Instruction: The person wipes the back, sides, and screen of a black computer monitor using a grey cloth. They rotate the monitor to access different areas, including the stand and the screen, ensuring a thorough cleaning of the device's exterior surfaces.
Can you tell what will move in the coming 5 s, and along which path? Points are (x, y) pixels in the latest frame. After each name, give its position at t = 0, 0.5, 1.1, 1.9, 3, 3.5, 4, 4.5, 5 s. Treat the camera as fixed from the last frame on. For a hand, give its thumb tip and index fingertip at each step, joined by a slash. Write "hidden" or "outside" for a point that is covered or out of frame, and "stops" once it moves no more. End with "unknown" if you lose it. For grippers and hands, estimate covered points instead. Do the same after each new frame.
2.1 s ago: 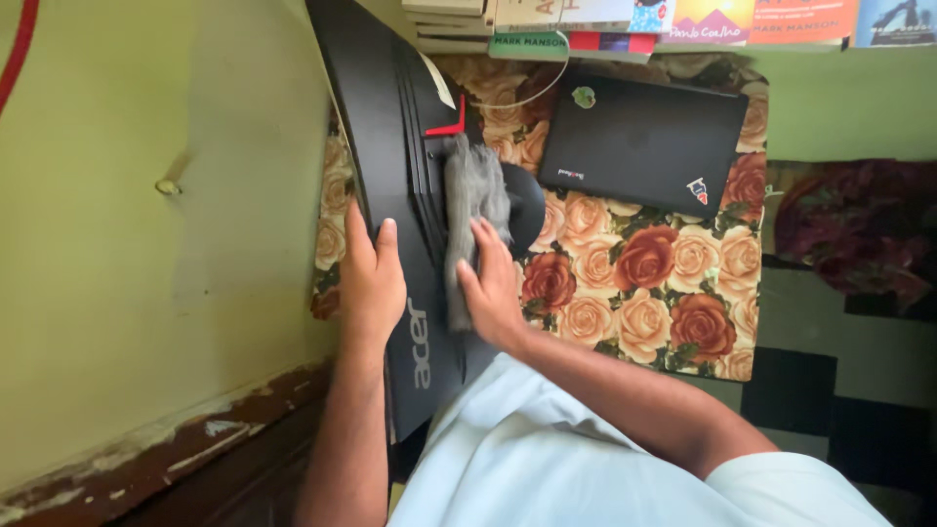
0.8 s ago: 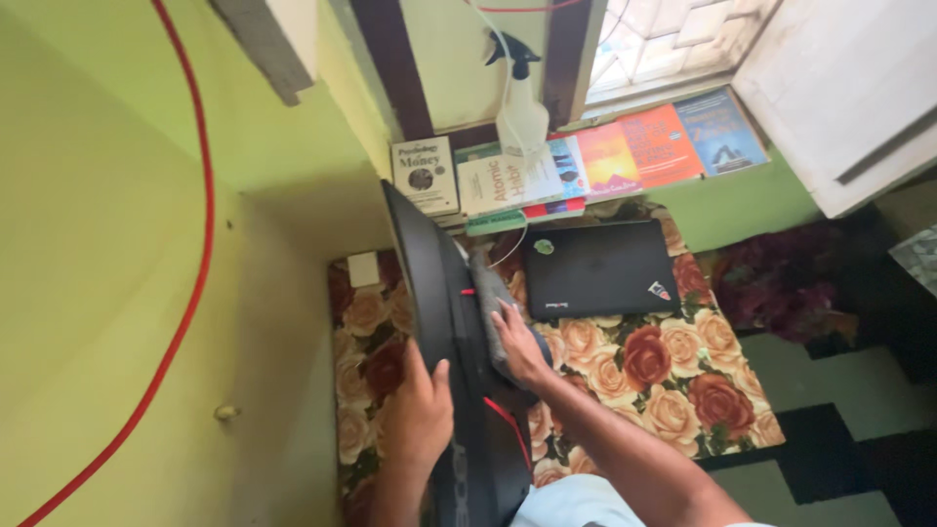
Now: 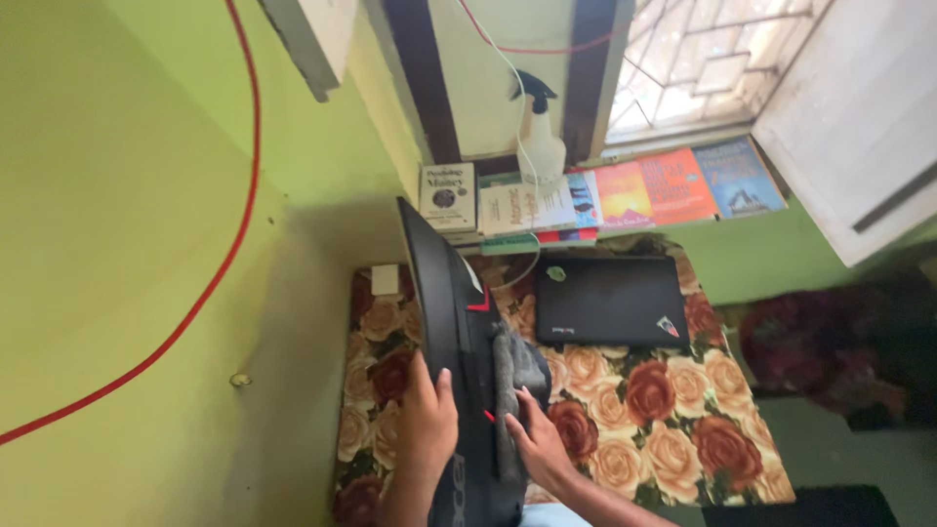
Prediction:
black Acer monitor: (466, 375) (465, 395) (449, 415) (455, 405) (462, 378) (450, 353) (441, 381) (435, 362) (428, 370)
grey cloth: (515, 384) (507, 363) (431, 294) (446, 358) (588, 447) (449, 438) (439, 283) (428, 230) (406, 305)
left hand: (447, 368)/(420, 345) (448, 415)/(413, 385) (439, 465)/(404, 441) (442, 438)/(407, 422) (429, 340)/(403, 325) (420, 345)/(400, 332) (434, 354)/(409, 330) (428, 377)/(400, 354) (409, 372)/(387, 353)
right hand: (507, 417)/(516, 388) (499, 379)/(505, 353) (437, 329)/(432, 294) (451, 421)/(441, 370) (604, 430)/(592, 414) outside/(434, 465) (425, 307)/(435, 275) (427, 227)/(428, 225) (416, 345)/(406, 306)

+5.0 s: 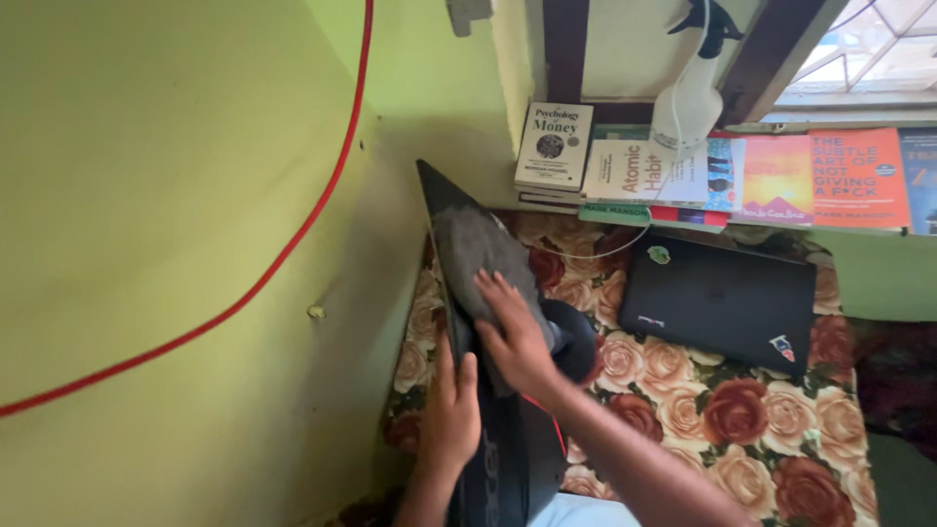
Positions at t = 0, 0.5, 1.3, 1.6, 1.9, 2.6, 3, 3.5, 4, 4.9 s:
black Acer monitor: (490, 359) (528, 368) (524, 364) (512, 339) (502, 363) (495, 349) (503, 369) (511, 374) (526, 396) (537, 395)
grey cloth: (480, 278) (583, 429) (625, 457) (546, 381) (511, 263) (514, 218) (519, 323) (531, 441) (542, 479) (604, 439)
left hand: (470, 357)/(448, 326) (504, 354)/(485, 325) (498, 325)/(487, 296) (494, 331)/(468, 306) (490, 353)/(462, 319) (486, 356)/(465, 325) (490, 353)/(474, 316) (508, 394)/(467, 339) (514, 444)/(473, 383) (511, 461)/(479, 416)
right hand: (482, 326)/(479, 279) (600, 443)/(582, 413) (647, 482)/(627, 464) (513, 446)/(522, 389) (490, 282)/(504, 244) (516, 239)/(523, 227) (498, 368)/(505, 327) (518, 509)/(513, 466) (527, 523)/(528, 481) (627, 441)/(613, 448)

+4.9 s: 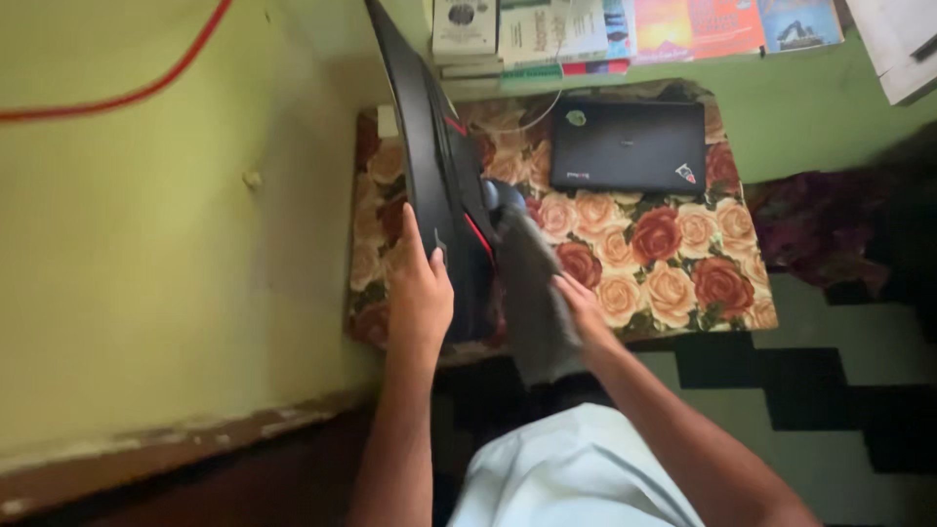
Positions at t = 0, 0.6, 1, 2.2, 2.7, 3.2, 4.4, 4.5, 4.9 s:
black Acer monitor: (447, 190) (464, 188) (449, 188) (401, 154) (404, 190) (417, 201) (450, 213) (449, 211) (433, 204)
grey cloth: (536, 297) (790, 242) (584, 225) (479, 164) (456, 174) (486, 301) (577, 298) (535, 308) (472, 249)
left hand: (438, 257)/(402, 212) (439, 181)/(410, 137) (428, 160)/(397, 121) (395, 175)/(362, 141) (385, 189)/(348, 157) (383, 184)/(342, 152) (415, 166)/(380, 130) (414, 171)/(381, 137) (404, 169)/(372, 143)
right hand: (553, 291)/(546, 306) (852, 227)/(826, 219) (615, 216)/(602, 223) (473, 158)/(473, 162) (456, 200)/(454, 183) (493, 326)/(489, 310) (611, 276)/(582, 283) (562, 274)/(529, 275) (469, 278)/(462, 255)

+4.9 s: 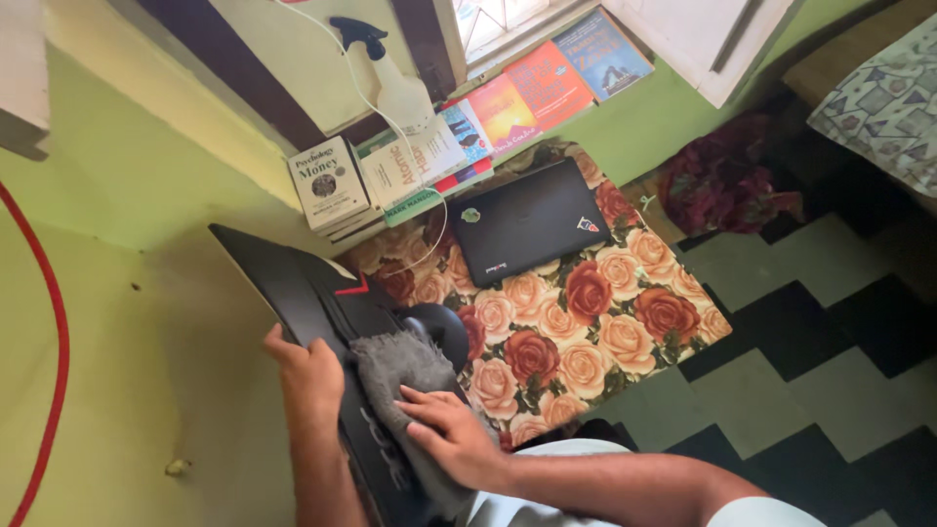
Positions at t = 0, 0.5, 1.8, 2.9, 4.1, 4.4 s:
black Acer monitor: (359, 359) (349, 356) (368, 383) (366, 381) (383, 356) (365, 337)
grey cloth: (410, 395) (351, 317) (483, 384) (484, 293) (364, 327) (331, 274)
left hand: (313, 344)/(274, 330) (318, 339)/(271, 322) (329, 393)/(275, 383) (361, 442)/(304, 429) (362, 364)/(336, 325) (349, 337)/(325, 297)
right hand: (417, 431)/(403, 404) (349, 339)/(343, 305) (476, 415)/(476, 385) (493, 303)/(492, 291) (386, 370)/(364, 339) (336, 322)/(313, 278)

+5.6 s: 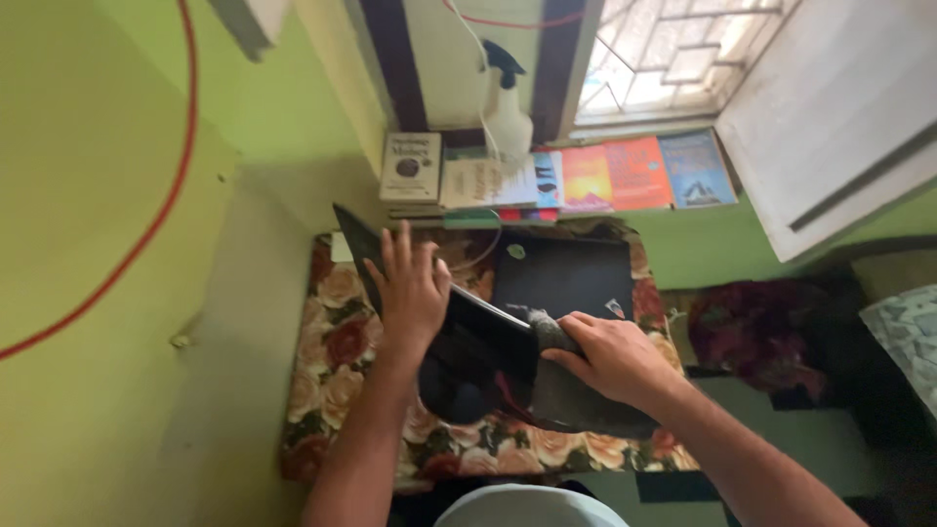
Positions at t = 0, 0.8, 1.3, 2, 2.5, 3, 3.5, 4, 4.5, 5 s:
black Acer monitor: (476, 344) (488, 337) (481, 352) (398, 363) (360, 361) (369, 367) (380, 377) (395, 383) (397, 392) (391, 404)
grey cloth: (571, 381) (535, 472) (517, 441) (499, 366) (397, 279) (350, 323) (450, 340) (399, 437) (395, 513) (385, 304)
left hand: (443, 261)/(433, 245) (478, 320)/(452, 288) (460, 312)/(433, 281) (331, 345)/(318, 320) (290, 366)/(276, 346) (282, 368)/(271, 352) (298, 356)/(288, 332) (319, 364)/(311, 339) (332, 363)/(308, 339) (328, 362)/(311, 335)
right hand: (550, 354)/(572, 334) (550, 454)/(540, 437) (488, 430)/(492, 410) (509, 351)/(504, 348) (385, 317)/(386, 280) (375, 303)/(371, 306) (419, 346)/(430, 312) (379, 494)/(374, 448) outside/(369, 511) (359, 331)/(369, 288)

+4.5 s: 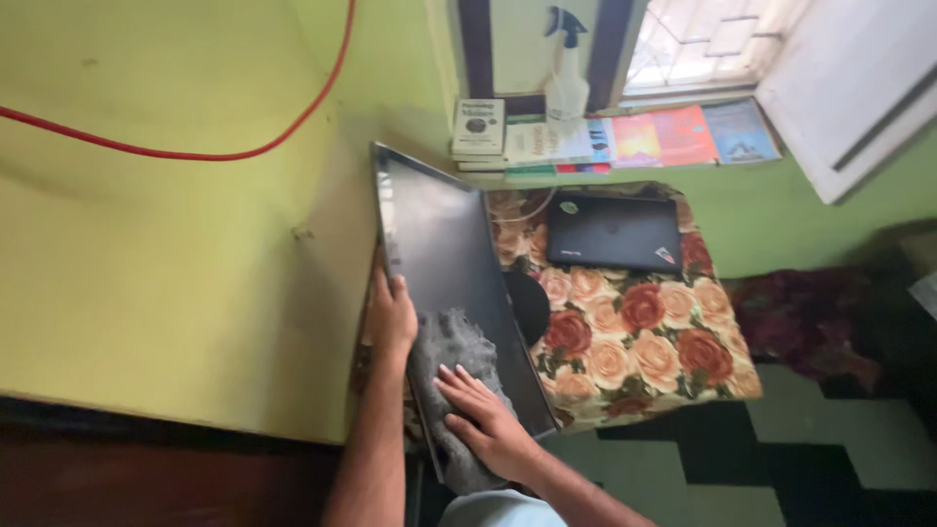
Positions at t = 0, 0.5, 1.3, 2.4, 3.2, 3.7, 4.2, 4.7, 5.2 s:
black Acer monitor: (454, 307) (454, 307) (442, 277) (478, 281) (431, 264) (430, 251) (427, 250) (434, 252) (424, 252)
grey cloth: (461, 384) (446, 232) (467, 206) (530, 360) (497, 304) (414, 303) (472, 237) (383, 154) (469, 223)
left hand: (402, 275)/(380, 258) (402, 268)/(385, 251) (390, 284)/(372, 278) (432, 265)/(422, 266) (380, 222)/(367, 224) (378, 238)/(375, 234) (376, 241)/(367, 241) (385, 242)/(371, 236) (376, 243)/(365, 241)
right hand: (451, 422)/(439, 383) (424, 252)/(432, 219) (454, 219)/(463, 199) (526, 337)/(513, 349) (496, 305)/(507, 303) (434, 350)/(410, 316) (457, 262)/(464, 237) (375, 188)/(378, 147) (454, 248)/(463, 223)

